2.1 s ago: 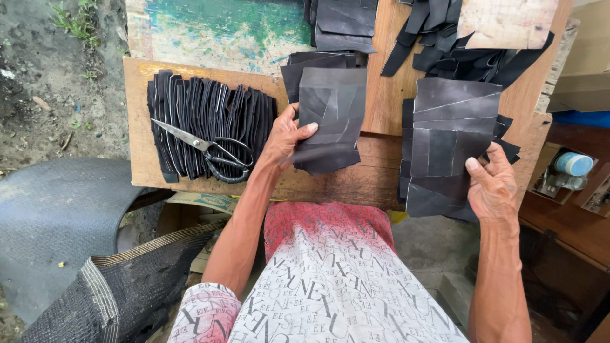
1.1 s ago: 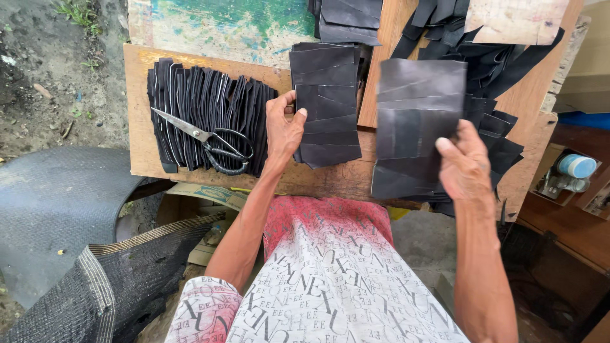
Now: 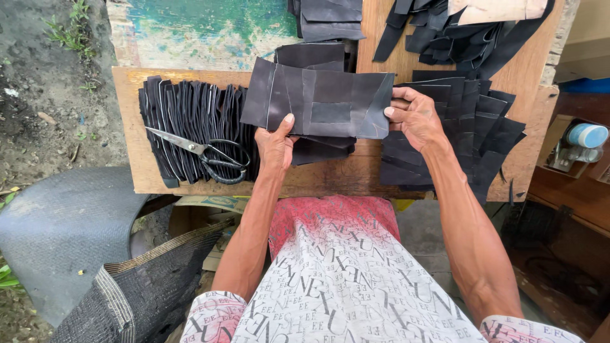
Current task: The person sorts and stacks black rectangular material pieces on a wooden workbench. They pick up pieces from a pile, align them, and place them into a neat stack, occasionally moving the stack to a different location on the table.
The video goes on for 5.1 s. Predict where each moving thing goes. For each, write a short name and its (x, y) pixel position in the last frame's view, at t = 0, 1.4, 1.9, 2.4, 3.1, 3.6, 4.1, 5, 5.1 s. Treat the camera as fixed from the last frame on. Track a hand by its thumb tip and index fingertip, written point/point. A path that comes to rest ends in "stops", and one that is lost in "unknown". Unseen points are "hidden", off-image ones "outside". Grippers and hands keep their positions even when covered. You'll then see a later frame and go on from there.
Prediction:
black patchwork sheet: (319, 100) (445, 135) stops
stack of black sheets: (319, 143) (320, 103) (314, 108) (309, 109) (324, 100) (324, 100) (324, 100) (335, 110) (335, 108)
black patchwork sheet: hidden (311, 103) (305, 107) (296, 115) (313, 121) (336, 117) (333, 107) (333, 116) (334, 112)
left hand: (291, 117)/(279, 103) (299, 104)/(281, 83) (293, 119)/(283, 103) (288, 132)/(276, 116) (301, 145)/(289, 132) (308, 130)/(312, 130) (280, 98)/(268, 78) (299, 104)/(282, 83) (298, 111)/(277, 95)
right hand: (387, 110)/(385, 94) (350, 130)/(358, 120) (332, 133)/(358, 116) (324, 142)/(344, 106) (381, 113)/(379, 106) (392, 108)/(396, 103) (447, 173)/(458, 164) (356, 140)/(386, 125) (367, 128)/(390, 107)

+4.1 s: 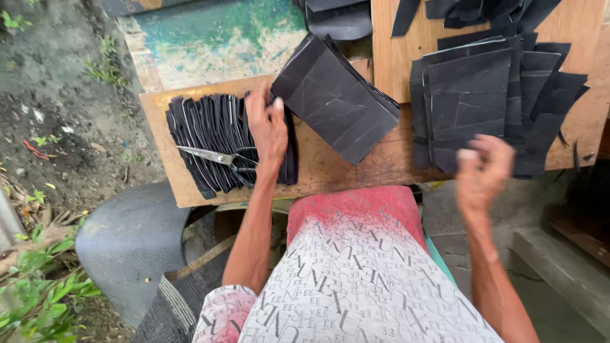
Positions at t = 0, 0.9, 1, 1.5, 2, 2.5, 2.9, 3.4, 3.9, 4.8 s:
black patchwork sheet: (335, 103) (338, 111) (338, 108) (332, 103) (376, 96) (451, 102) (447, 104) (467, 110) stops
black patchwork sheet: hidden hidden hidden hidden hidden (339, 100) (335, 100) (336, 76) (322, 11) (322, 11)
black patchwork sheet: hidden hidden hidden hidden hidden hidden hidden hidden (330, 91) (326, 112)
left hand: (281, 103)/(267, 85) (301, 106)/(283, 87) (302, 113)/(281, 99) (283, 134)/(274, 115) (285, 130)/(274, 113) (292, 130)/(277, 111) (290, 129)/(278, 112) (302, 86)/(286, 71) (260, 43)/(257, 37) (331, 128)/(320, 117)
right hand: (467, 154)/(479, 143) (364, 133)/(396, 112) (373, 119)/(397, 92) (387, 116)/(391, 92) (408, 121)/(417, 94) (426, 130)/(431, 112) (438, 95)/(460, 63) (432, 110)/(443, 91) (389, 112)/(393, 95) (359, 125)/(366, 101)

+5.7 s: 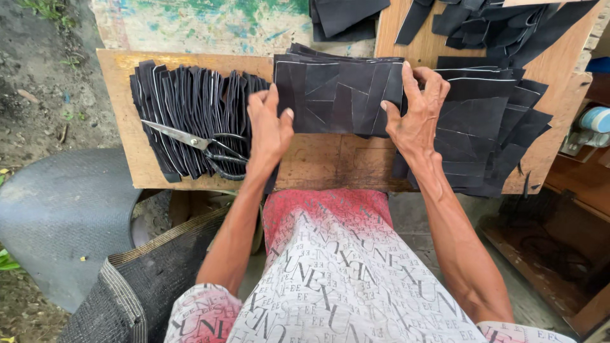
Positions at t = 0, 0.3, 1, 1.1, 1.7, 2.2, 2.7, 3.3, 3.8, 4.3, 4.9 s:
black patchwork sheet: (338, 97) (344, 103) (342, 105) (345, 109) (365, 29) (348, 10) (348, 10) hidden hidden hidden hidden
black patchwork sheet: hidden hidden hidden hidden (337, 101) (337, 101) (336, 92) (347, 17) (350, 11) (350, 11) hidden
black patchwork sheet: hidden hidden hidden hidden hidden hidden hidden (333, 94) (334, 101) (332, 104) (353, 12)
left hand: (288, 110)/(273, 81) (292, 119)/(274, 91) (285, 117)/(271, 94) (278, 114)/(267, 102) outside (290, 126)/(272, 100) (301, 125)/(295, 107) (317, 28)/outside (300, 135)/(283, 108) (328, 117)/(322, 110) (293, 121)/(271, 93)
right hand: (386, 108)/(404, 68) (374, 107)/(390, 82) (379, 121)/(380, 88) (384, 120)/(386, 87) (393, 103)/(407, 73) (388, 119)/(400, 95) (371, 115)/(376, 97) (393, 109)/(404, 84) (376, 111)/(386, 93) (383, 117)/(384, 97) (393, 130)/(405, 104)

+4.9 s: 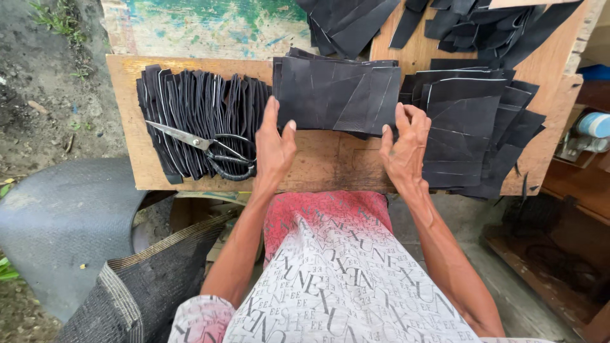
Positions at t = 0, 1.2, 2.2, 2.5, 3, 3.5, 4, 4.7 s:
black patchwork sheet: (338, 96) (453, 119) (450, 120) (450, 120) hidden hidden hidden hidden
black patchwork sheet: hidden (336, 100) (331, 102) (329, 100) (446, 124) (451, 121) stops
black patchwork sheet: hidden hidden hidden hidden (331, 97) (335, 94) (324, 98) (351, 3)
left hand: (291, 122)/(269, 95) (318, 125)/(311, 100) (293, 109)/(292, 107) (297, 110)/(291, 100) (294, 112)/(285, 90) (291, 118)/(273, 97) (317, 123)/(306, 109) (279, 105)/(263, 78)
right hand: (387, 130)/(398, 105) (472, 162)/(496, 147) (368, 118)/(370, 102) (364, 120)/(365, 105) (470, 157)/(491, 143) (377, 119)/(388, 99) (350, 117)/(354, 104) (379, 129)/(392, 103)

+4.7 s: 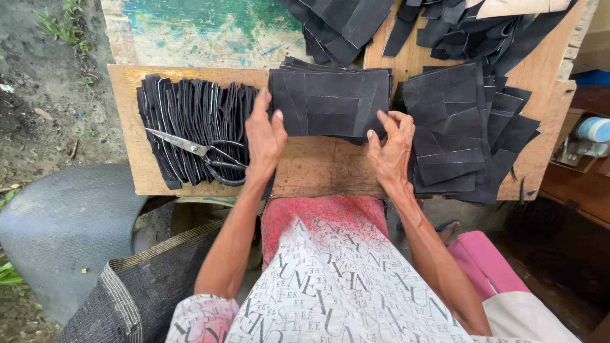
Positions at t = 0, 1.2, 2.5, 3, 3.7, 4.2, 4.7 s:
black patchwork sheet: (331, 103) (316, 108) (346, 22) stops
black patchwork sheet: hidden hidden (341, 117) (355, 119) (443, 133) stops
black patchwork sheet: hidden hidden hidden hidden (330, 105) (330, 107) (339, 115)
left hand: (277, 110)/(262, 84) (316, 126)/(305, 114) (321, 126)/(316, 118) (330, 127)/(327, 119) (289, 132)/(270, 109) (309, 126)/(302, 115) (324, 130)/(323, 122)
right hand: (374, 134)/(386, 109) (356, 134)/(354, 119) (385, 146)/(385, 129) (396, 151)/(395, 132) (377, 138)/(385, 118) (375, 127)/(388, 109) (370, 133)/(373, 113)

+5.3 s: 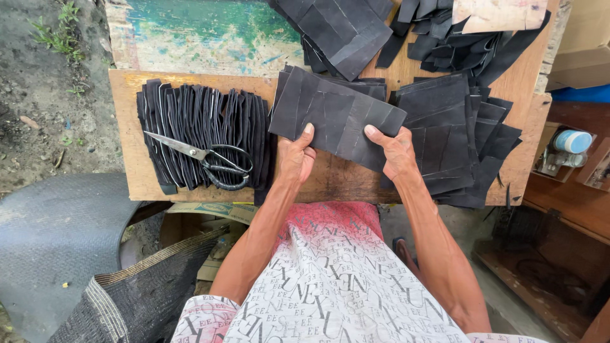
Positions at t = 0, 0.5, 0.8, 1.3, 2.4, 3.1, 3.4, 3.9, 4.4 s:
black patchwork sheet: (336, 118) (336, 135) (421, 150) (429, 138) (429, 138) (429, 138) (453, 141) (472, 133) (472, 133)
black patchwork sheet: hidden (336, 103) (336, 103) (332, 105) (339, 117) (313, 110) (315, 112) (397, 138) (427, 141)
left hand: (311, 129)/(301, 115) (317, 138)/(306, 121) (289, 129)/(276, 108) (287, 131)/(268, 112) (312, 125)/(306, 116) (294, 117)/(287, 104) (296, 119)/(289, 104) (319, 139)/(314, 116) (288, 137)/(276, 115)
right hand: (367, 130)/(368, 119) (371, 140)/(369, 130) (440, 164)/(445, 148) (373, 136)/(384, 116) (373, 123)/(372, 114) (389, 171)/(388, 144) (395, 162)/(400, 140) (428, 164)/(436, 150) (374, 141)/(382, 122)

